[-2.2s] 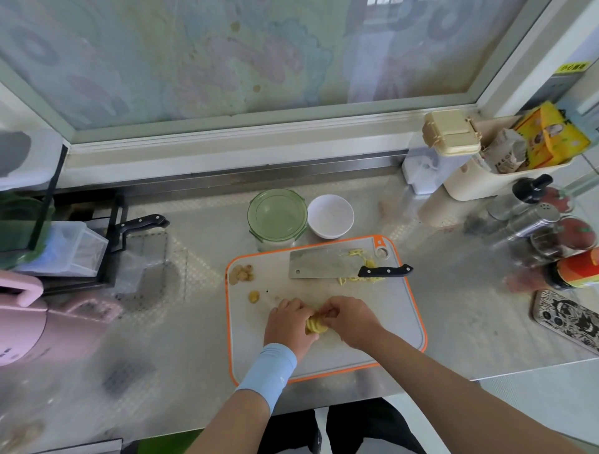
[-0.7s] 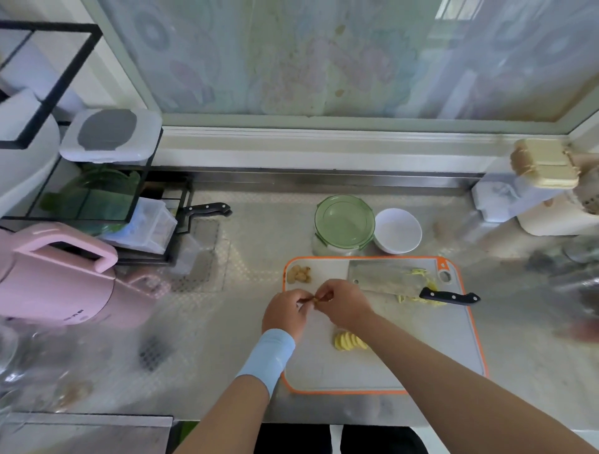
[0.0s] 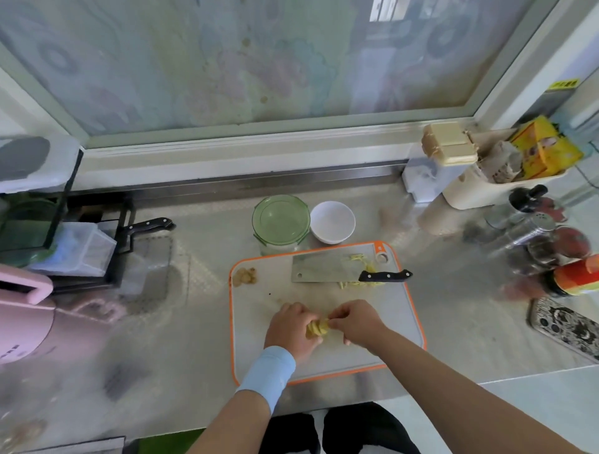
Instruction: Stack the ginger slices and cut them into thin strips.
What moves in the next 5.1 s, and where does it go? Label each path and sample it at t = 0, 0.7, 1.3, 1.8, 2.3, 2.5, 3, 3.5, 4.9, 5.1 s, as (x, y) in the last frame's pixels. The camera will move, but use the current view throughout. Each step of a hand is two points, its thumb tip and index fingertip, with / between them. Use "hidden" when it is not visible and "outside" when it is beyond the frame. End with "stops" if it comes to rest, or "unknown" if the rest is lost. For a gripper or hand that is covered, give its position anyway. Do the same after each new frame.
cleaver with black handle: (340, 269) (340, 269) (339, 273) (366, 250) (370, 250) (368, 264) (364, 293) (362, 293) (370, 285) (367, 283)
left hand: (323, 333)/(319, 314) (326, 318)/(321, 304) (318, 287)/(319, 278) (328, 281)/(343, 257) (336, 284)/(354, 275) (303, 256)/(313, 249) (368, 283)/(372, 281) (357, 276)/(368, 269) (361, 277)/(370, 271) (353, 273)/(362, 271)
right hand: (331, 324)/(332, 325) (352, 300)/(345, 297) (393, 291)/(383, 281) (395, 274)/(395, 282) (399, 257)/(397, 280) (397, 277)/(405, 283) (388, 298)/(394, 293) (388, 297)/(396, 292) (395, 286)/(406, 284) (397, 286)/(408, 284)

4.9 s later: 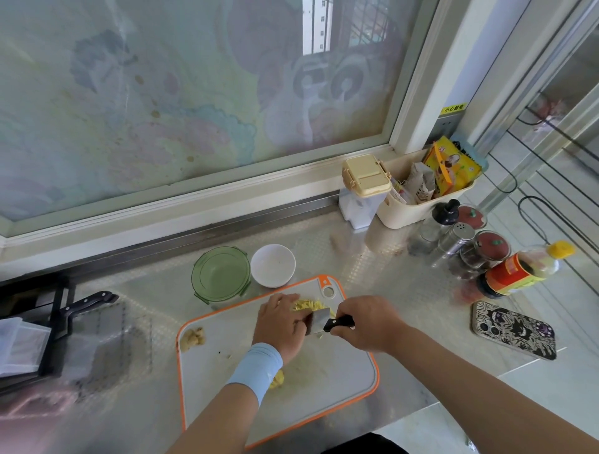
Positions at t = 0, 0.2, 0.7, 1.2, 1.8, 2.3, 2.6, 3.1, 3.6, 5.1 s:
cleaver with black handle: (315, 323) (312, 322) (310, 325) (309, 328) (288, 341) (282, 364) (281, 366) (277, 373) (279, 375) (269, 366)
left hand: (299, 321)/(312, 310) (289, 319)/(302, 313) (291, 313)/(297, 302) (284, 307)/(287, 308) (247, 367)/(248, 356) (274, 390)/(278, 388) (273, 388)/(279, 383) (270, 386)/(281, 380) stops
right hand: (331, 325)/(344, 319) (333, 324)/(346, 318) (333, 326)/(345, 319) (332, 328)/(346, 324) (316, 355)/(317, 359) (300, 382)/(303, 380) (302, 389)/(307, 391) (305, 405)/(292, 382) (310, 410)/(295, 380) (309, 396)/(294, 382)

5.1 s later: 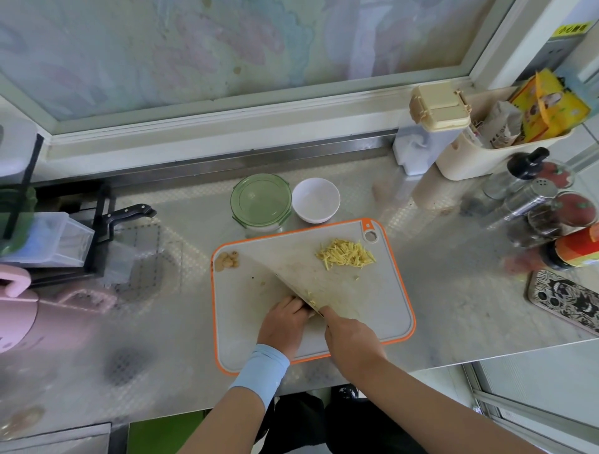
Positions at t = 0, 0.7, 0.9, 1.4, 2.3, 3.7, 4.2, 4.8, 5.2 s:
cleaver with black handle: (301, 297) (302, 298) (296, 295) (308, 304) (299, 296) (298, 297) (311, 309) (301, 300) (295, 294)
right hand: (340, 331)/(326, 316) (341, 332)/(327, 318) (332, 322)/(321, 313) (346, 335)/(333, 323) (335, 327)/(326, 320) (335, 328)/(325, 321) (343, 333)/(336, 330) (337, 328)/(333, 326) (331, 323)/(326, 321)

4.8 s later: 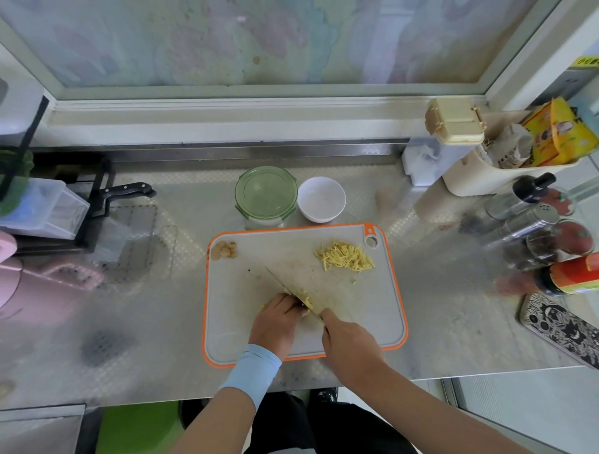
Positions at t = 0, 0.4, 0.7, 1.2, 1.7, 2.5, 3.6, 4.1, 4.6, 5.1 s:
cleaver with black handle: (298, 297) (292, 290) (291, 293) (286, 285) (303, 305) (300, 299) (283, 284) (308, 306) (288, 286) (302, 302)
right hand: (331, 329)/(327, 327) (326, 324)/(320, 321) (326, 324)/(320, 319) (317, 316)/(313, 313) (334, 330)/(331, 331) (328, 325)/(326, 324) (315, 313)/(311, 313) (338, 331)/(337, 334) (320, 316)/(317, 313) (333, 327)/(334, 328)

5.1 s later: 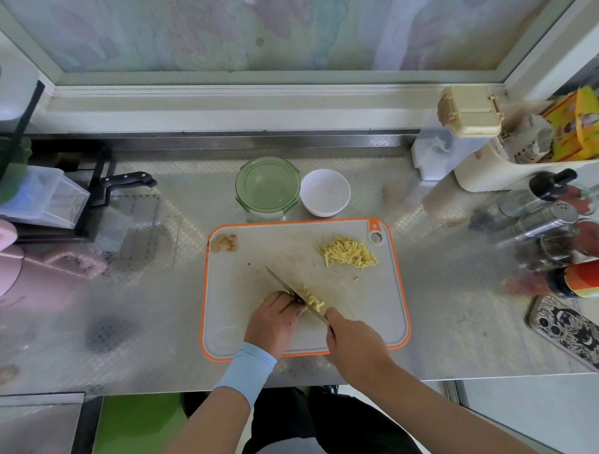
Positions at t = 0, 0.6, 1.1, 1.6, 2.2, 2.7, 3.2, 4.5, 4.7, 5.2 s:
cleaver with black handle: (301, 299) (300, 296) (288, 284) (292, 288) (284, 283) (300, 298) (284, 283) stops
right hand: (333, 325)/(333, 327) (330, 324)/(330, 325) (320, 313)/(317, 309) (324, 316)/(327, 319) (317, 312)/(314, 308) (331, 322)/(332, 325) (315, 312)/(311, 304) (319, 318)/(314, 312) stops

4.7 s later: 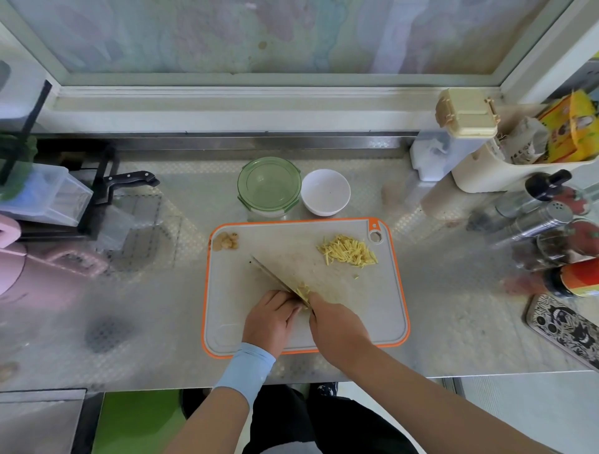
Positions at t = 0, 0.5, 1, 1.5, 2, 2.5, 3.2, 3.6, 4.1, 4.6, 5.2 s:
cleaver with black handle: (285, 284) (286, 283) (296, 295) (282, 283) (280, 284) (298, 299) (277, 281) (289, 296) (277, 286) (280, 289) (272, 286)
left hand: (297, 302)/(299, 303) (296, 302)/(298, 304) (295, 303)/(298, 305) (294, 304)/(297, 305) (292, 305)/(297, 305) (293, 302)/(296, 305) (292, 300)/(293, 306) (292, 304)/(294, 306) (292, 302)/(295, 303) (292, 303)/(295, 306) (285, 309)/(291, 309)
right hand: (318, 312)/(316, 311) (319, 315)/(314, 309) (330, 324)/(328, 323) (318, 311)/(310, 304) (315, 313)/(309, 300) (333, 328)/(332, 327) (312, 307)/(306, 299) (332, 327)/(323, 314) (314, 315)/(305, 305) (319, 318)/(309, 304) (307, 311)/(300, 302)

